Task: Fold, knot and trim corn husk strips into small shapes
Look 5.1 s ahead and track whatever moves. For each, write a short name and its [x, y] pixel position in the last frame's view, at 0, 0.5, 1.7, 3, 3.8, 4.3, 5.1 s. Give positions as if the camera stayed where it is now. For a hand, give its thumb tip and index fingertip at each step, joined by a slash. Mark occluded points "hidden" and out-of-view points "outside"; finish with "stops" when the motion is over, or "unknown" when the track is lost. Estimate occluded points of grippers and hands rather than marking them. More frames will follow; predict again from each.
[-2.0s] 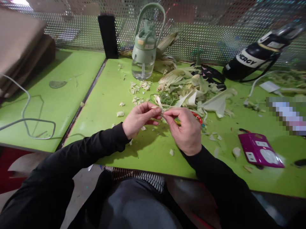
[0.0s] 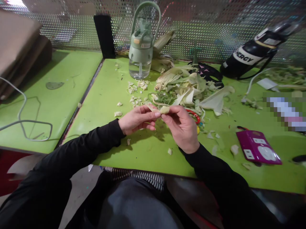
pale corn husk strip: [161, 111] [156, 112] [156, 115] [158, 110] [155, 116] [157, 118] [159, 120]
left hand: [162, 115]/[157, 114] [156, 116]/[155, 114] [161, 117]/[154, 116] [162, 114]/[157, 114] [158, 118]/[157, 119] [159, 121]/[158, 121] [159, 122]/[159, 119]
right hand: [162, 115]/[163, 114] [158, 117]/[153, 115] [158, 121]/[156, 119] [161, 117]/[157, 112] [157, 117]/[154, 116] [160, 118]/[158, 119] [160, 119]/[163, 117]

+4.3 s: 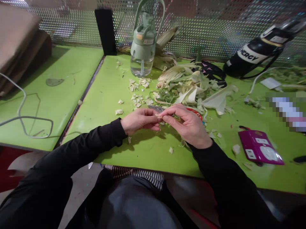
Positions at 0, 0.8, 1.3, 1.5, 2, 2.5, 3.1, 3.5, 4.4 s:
pale corn husk strip: [159, 116] [161, 119] [162, 118] [163, 114] [163, 116] [163, 113] [165, 116] [160, 117] [167, 115]
left hand: [161, 119]/[160, 119] [161, 120]/[161, 118] [162, 113]/[158, 114] [166, 118]/[163, 111] [163, 119]/[161, 112] [163, 117]/[160, 109] [163, 119]/[162, 111] [164, 121]/[162, 114] [161, 118]/[160, 113]
right hand: [163, 117]/[160, 117] [163, 118]/[165, 116] [165, 118]/[170, 117] [167, 116]/[171, 115] [168, 116]/[170, 117] [164, 112]/[165, 109] [167, 110]/[169, 111] [162, 113]/[164, 114] [171, 121]/[171, 125]

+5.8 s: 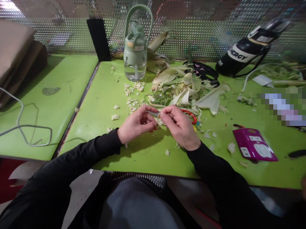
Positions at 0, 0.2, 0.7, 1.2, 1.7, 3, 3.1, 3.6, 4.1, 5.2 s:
pale corn husk strip: [160, 119] [160, 120] [154, 112] [155, 114] [155, 111] [155, 114] [154, 114] [153, 113] [153, 118] [156, 123]
left hand: [158, 124]/[157, 114] [158, 124]/[157, 114] [153, 116]/[150, 112] [156, 119]/[153, 114] [153, 113]/[151, 113] [161, 122]/[157, 112] [160, 121]/[156, 114] [160, 119]/[156, 113] [162, 126]/[159, 119] [165, 134]/[159, 129]
right hand: [161, 114]/[162, 118] [160, 113]/[162, 117] [161, 117]/[162, 115] [163, 117]/[163, 119] [158, 116]/[160, 116] [160, 119]/[165, 117] [160, 121]/[164, 119] [161, 119]/[164, 111] [160, 119]/[157, 119] [156, 118]/[158, 120]

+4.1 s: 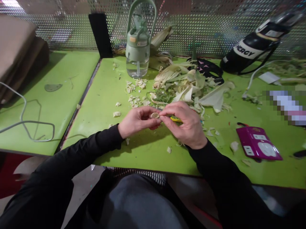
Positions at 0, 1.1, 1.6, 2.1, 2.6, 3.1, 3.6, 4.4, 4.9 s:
pale corn husk strip: [155, 115] [158, 120] [152, 108] [155, 108] [155, 106] [152, 108] [159, 112] [163, 116] [158, 114]
left hand: [164, 122]/[161, 116] [167, 131]/[161, 126] [152, 107]/[153, 105] [158, 113]/[157, 105] [157, 110]/[154, 106] [158, 111]/[155, 105] [161, 114]/[156, 112] [162, 119]/[154, 123] [164, 121]/[160, 116]
right hand: [162, 116]/[160, 116] [159, 114]/[160, 117] [152, 115]/[154, 117] [155, 115]/[156, 119] [162, 110]/[162, 107] [160, 116]/[160, 116] [163, 108]/[164, 109] [167, 107]/[167, 111] [159, 113]/[160, 110]

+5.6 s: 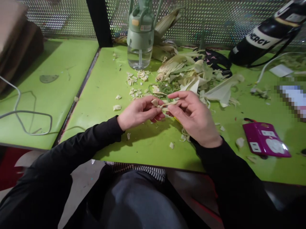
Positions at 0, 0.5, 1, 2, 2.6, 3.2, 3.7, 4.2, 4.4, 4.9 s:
pale corn husk strip: [162, 106] [159, 109] [158, 104] [163, 107] [162, 110] [168, 119] [165, 111] [167, 119] [166, 112] [161, 111]
left hand: [160, 111]/[163, 106] [155, 114]/[156, 113] [156, 105]/[163, 102] [160, 111]/[163, 110] [164, 115]/[161, 109] [165, 125]/[169, 126] [165, 115]/[164, 111] [167, 124]/[170, 126] [166, 116]/[166, 115] [162, 115]/[160, 112]
right hand: [168, 107]/[169, 101] [163, 111]/[163, 115] [164, 104]/[167, 107] [165, 114]/[169, 122] [168, 104]/[166, 107] [169, 106]/[171, 115] [174, 101]/[169, 106] [168, 104]/[172, 111] [175, 99]/[171, 111] [167, 105]/[172, 119]

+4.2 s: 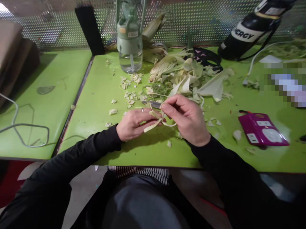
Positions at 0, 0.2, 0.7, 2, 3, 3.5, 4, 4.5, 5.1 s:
pale corn husk strip: [160, 118] [158, 112] [154, 111] [156, 108] [154, 103] [156, 106] [155, 112] [157, 111] [157, 116]
left hand: [160, 123]/[164, 126] [159, 116]/[160, 115] [156, 115]/[154, 113] [155, 110]/[154, 110] [153, 106]/[156, 104] [156, 108]/[152, 105] [156, 112]/[152, 119] [154, 109]/[150, 117] [157, 116]/[154, 122]
right hand: [158, 104]/[163, 111] [165, 99]/[163, 111] [158, 105]/[165, 118] [155, 116]/[164, 127] [159, 111]/[162, 116] [160, 108]/[160, 112] [157, 111]/[159, 115] [161, 109]/[168, 120] [154, 109]/[155, 107]

